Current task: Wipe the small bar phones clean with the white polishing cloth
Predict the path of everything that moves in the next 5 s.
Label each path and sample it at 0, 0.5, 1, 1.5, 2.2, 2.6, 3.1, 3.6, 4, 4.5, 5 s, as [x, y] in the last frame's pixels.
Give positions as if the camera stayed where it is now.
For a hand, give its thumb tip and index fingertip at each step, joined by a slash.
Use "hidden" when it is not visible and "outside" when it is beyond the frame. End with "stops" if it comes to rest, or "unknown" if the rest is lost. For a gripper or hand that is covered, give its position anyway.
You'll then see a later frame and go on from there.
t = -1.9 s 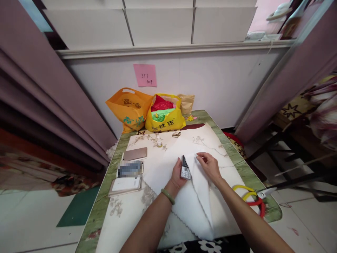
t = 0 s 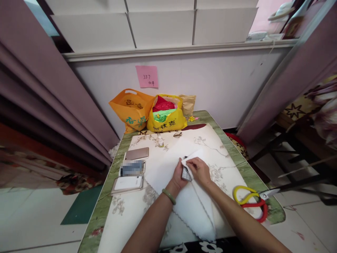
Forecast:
right hand: [189, 163]/[187, 163] [188, 167]/[186, 167] [187, 167]/[186, 167] [191, 162]/[191, 162] [192, 174]/[189, 170] [188, 174]/[186, 161] [188, 178]/[186, 163] [186, 180]/[187, 163] [183, 185]/[186, 166] [184, 184]/[186, 166] [186, 184]/[188, 167]

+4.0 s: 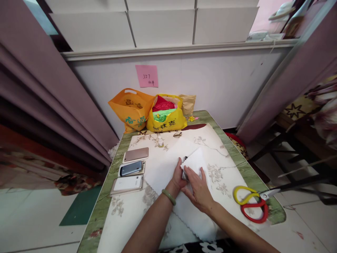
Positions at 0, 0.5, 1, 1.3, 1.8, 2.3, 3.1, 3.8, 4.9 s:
right hand: [184, 185]/[186, 167] [185, 185]/[186, 167] [186, 184]/[188, 167] [187, 175]/[190, 160] [191, 174]/[191, 160] [184, 185]/[181, 168] [184, 176]/[182, 162] [188, 176]/[188, 161] [187, 177]/[186, 162]

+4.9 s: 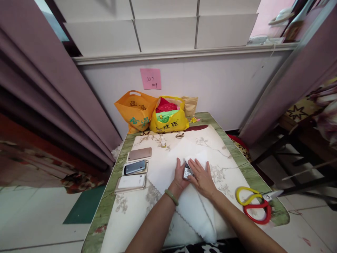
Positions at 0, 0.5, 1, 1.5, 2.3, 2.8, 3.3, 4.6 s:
right hand: [189, 176]/[188, 161] [188, 179]/[186, 163] [187, 189]/[185, 171] [190, 196]/[188, 176] [189, 188]/[186, 170] [189, 197]/[187, 177] [186, 190]/[185, 172] [184, 189]/[185, 172]

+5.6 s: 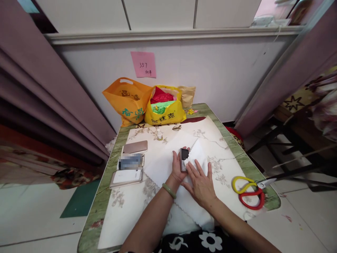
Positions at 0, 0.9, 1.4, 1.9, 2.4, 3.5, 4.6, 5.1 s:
right hand: [183, 182]/[185, 166] [185, 176]/[188, 161] [192, 175]/[192, 165] [196, 166]/[196, 166] [191, 173]/[188, 170] [194, 170]/[187, 165] [191, 172]/[184, 165] [188, 166]/[181, 161]

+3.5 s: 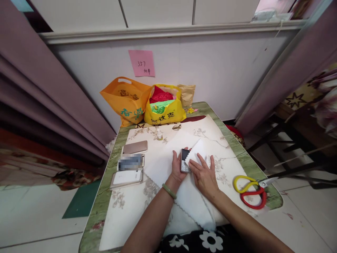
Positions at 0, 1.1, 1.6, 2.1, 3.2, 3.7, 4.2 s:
right hand: [195, 170]/[187, 165] [192, 172]/[185, 165] [189, 167]/[182, 161] [189, 170]/[182, 164] [191, 175]/[183, 169] [190, 179]/[182, 171] [189, 174]/[182, 168]

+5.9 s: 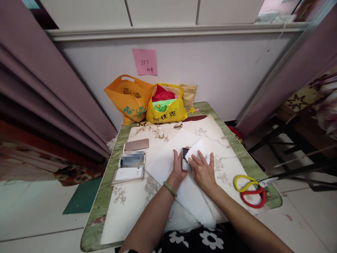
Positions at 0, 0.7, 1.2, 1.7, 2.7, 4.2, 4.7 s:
small silver keypad bar phone: [185, 160] [184, 159] [185, 159] [185, 160] [185, 161] [182, 158] [175, 153]
white polishing cloth: [189, 186] [189, 185] [188, 186] [189, 186] [188, 186] [185, 187] [180, 181]
left hand: [176, 150]/[188, 149] [175, 150]/[187, 149] [176, 150]/[188, 149] [175, 150]/[188, 150] [176, 150]/[187, 151] [181, 151]/[186, 149] [171, 147]/[174, 145]
right hand: [195, 166]/[188, 160] [193, 164]/[187, 160] [192, 167]/[185, 163] [193, 166]/[185, 163] [190, 155]/[185, 156] [190, 166]/[187, 164] [187, 155]/[184, 156]

